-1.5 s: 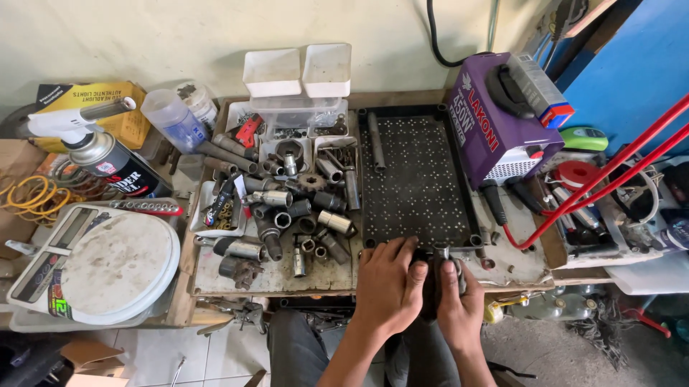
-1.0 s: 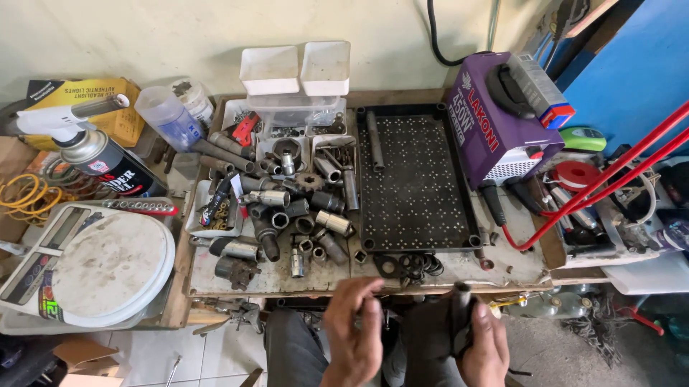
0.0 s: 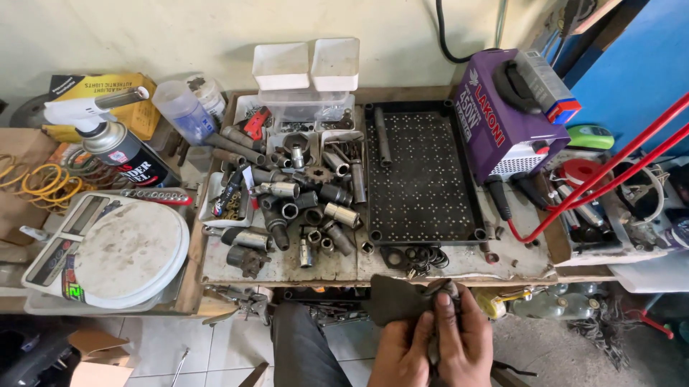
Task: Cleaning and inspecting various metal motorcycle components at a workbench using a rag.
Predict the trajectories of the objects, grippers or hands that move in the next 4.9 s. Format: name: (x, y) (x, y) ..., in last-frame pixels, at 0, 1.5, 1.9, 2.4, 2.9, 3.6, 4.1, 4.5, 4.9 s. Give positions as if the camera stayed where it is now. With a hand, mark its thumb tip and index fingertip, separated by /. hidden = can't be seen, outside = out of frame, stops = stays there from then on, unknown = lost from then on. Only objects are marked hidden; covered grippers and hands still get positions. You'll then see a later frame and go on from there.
dark dirty rag: (401, 301) (393, 312) (405, 331) (406, 345) (413, 351) (415, 367) (420, 363) (427, 364) (446, 351)
dark tubular socket wrench: (439, 317) (375, 299) (358, 276) (364, 286) (369, 290) (370, 301) (385, 301) (385, 303) (399, 300)
left hand: (429, 318)/(446, 324) (365, 295)/(374, 264) (340, 271)/(351, 254) (331, 267)/(351, 255) (332, 274)/(366, 275) (342, 291)/(360, 266) (363, 293)/(371, 259) (360, 287)/(369, 264) (376, 291)/(392, 268)
right hand: (438, 301)/(425, 292) (384, 332)/(393, 287) (419, 322)/(413, 309) (429, 336)/(425, 321) (427, 340)/(448, 316) (407, 368)/(397, 336) (413, 367)/(409, 337) (409, 357)/(412, 339) (447, 363)/(492, 317)

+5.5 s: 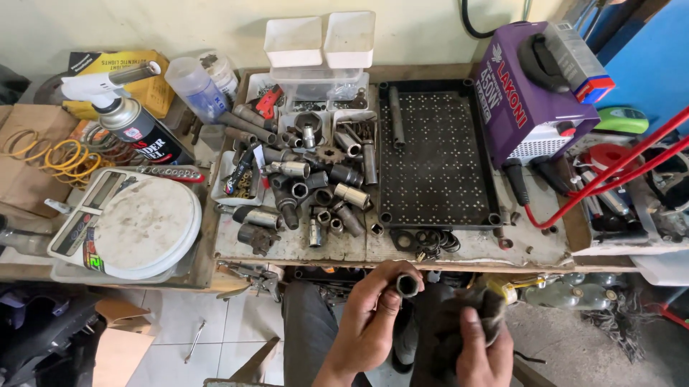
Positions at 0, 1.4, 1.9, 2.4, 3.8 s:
dark dirty rag: (463, 322) hidden (446, 324) (457, 326) (416, 348)
dark tubular socket wrench: (406, 288) (431, 302) (425, 302) (447, 297) (391, 310)
right hand: (469, 318)/(462, 303) (457, 317)/(459, 293) (453, 310)/(455, 290) (471, 305)/(473, 290) (419, 352)/(424, 357)

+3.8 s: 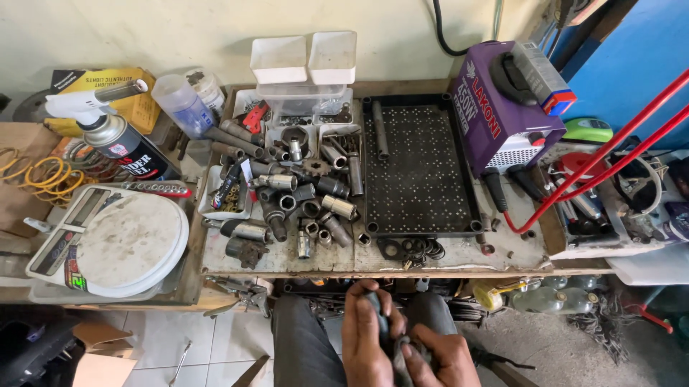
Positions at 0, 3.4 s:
dark dirty rag: (405, 355) (348, 352)
dark tubular socket wrench: (379, 317) (355, 130)
left hand: (357, 298)/(373, 282) (342, 353)/(346, 341)
right hand: (408, 359)/(413, 364) (403, 176)/(408, 166)

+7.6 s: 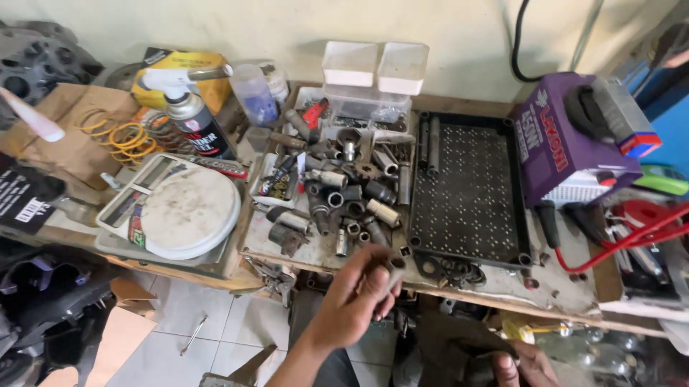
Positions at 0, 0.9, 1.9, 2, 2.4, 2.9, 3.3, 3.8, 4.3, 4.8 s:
dark dirty rag: (463, 349) (440, 327) (435, 369) (443, 357) (485, 336) (489, 313) (537, 316) (432, 345) (447, 349) (454, 357)
long steel tubular socket wrench: (385, 273) (425, 331) (438, 349) (440, 351) (446, 359) (460, 351) (458, 329) (421, 338) (427, 332) (422, 356)
left hand: (384, 271)/(400, 267) (431, 330)/(435, 321) (430, 368)/(437, 357) (435, 366)/(440, 349) (399, 325)/(428, 313) (430, 336)/(435, 317) (443, 351)/(423, 319) (416, 338)/(424, 307) (455, 349)/(456, 328) (438, 381)/(441, 376)
right hand: (503, 359)/(505, 349) (433, 362)/(441, 330) (453, 370)/(440, 337) (449, 365)/(440, 334) (514, 335)/(488, 309) (515, 316)/(491, 308) (589, 317)/(545, 300) (427, 360)/(442, 338) (456, 361)/(444, 347) (480, 379)/(467, 369)

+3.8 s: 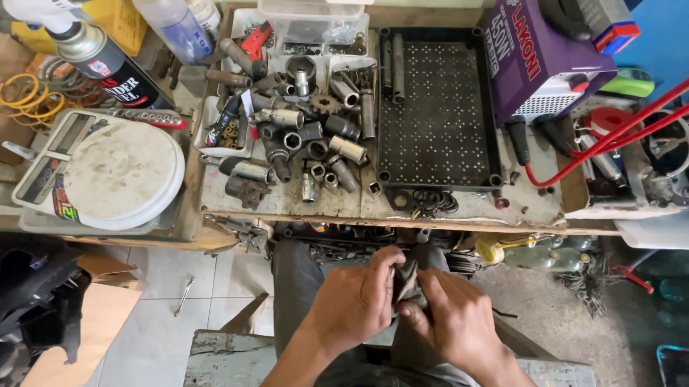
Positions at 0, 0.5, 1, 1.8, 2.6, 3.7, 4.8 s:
dark dirty rag: (408, 286) (424, 283) (430, 292) (475, 308) (429, 239) (432, 282) (426, 270)
long steel tubular socket wrench: (396, 282) (402, 272) (399, 296) (453, 316) (396, 208) (402, 239) (405, 237)
left hand: (391, 283)/(396, 252) (430, 290)/(430, 268) (416, 320)/(419, 315) (434, 329)/(439, 349) (388, 198)/(391, 175) (397, 203)/(417, 192) (418, 239)/(414, 221)
right hand: (404, 301)/(417, 277) (433, 293)/(421, 281) (456, 307)/(444, 299) (526, 253)/(506, 267) (429, 249)/(424, 255) (423, 278)/(417, 277) (417, 284)/(422, 242)

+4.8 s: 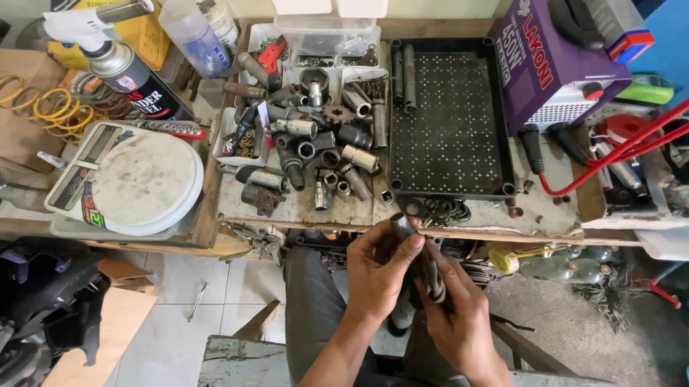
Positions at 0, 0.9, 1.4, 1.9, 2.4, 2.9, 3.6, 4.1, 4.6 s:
dark dirty rag: (430, 274) (463, 269) (554, 249) (531, 258) (516, 251) (452, 271) (432, 304) (434, 302) (439, 300)
long steel tubular socket wrench: (409, 242) (458, 261) (489, 274) (473, 282) (473, 269) (462, 253) (414, 265) (412, 269) (366, 254)
left hand: (421, 244)/(418, 226) (452, 290)/(458, 291) (425, 305)/(418, 321) (432, 297)/(435, 312) (428, 293)/(427, 303) (433, 301)/(416, 306) (425, 275)/(428, 262) (424, 277)/(431, 266) (349, 243)/(363, 228)
right hand: (421, 288)/(426, 246) (471, 279)/(467, 255) (593, 252)/(582, 239) (574, 261)/(558, 233) (507, 263)/(503, 251) (448, 284)/(447, 289) (432, 306)/(443, 303) (414, 315)/(418, 289) (437, 320)/(428, 312)

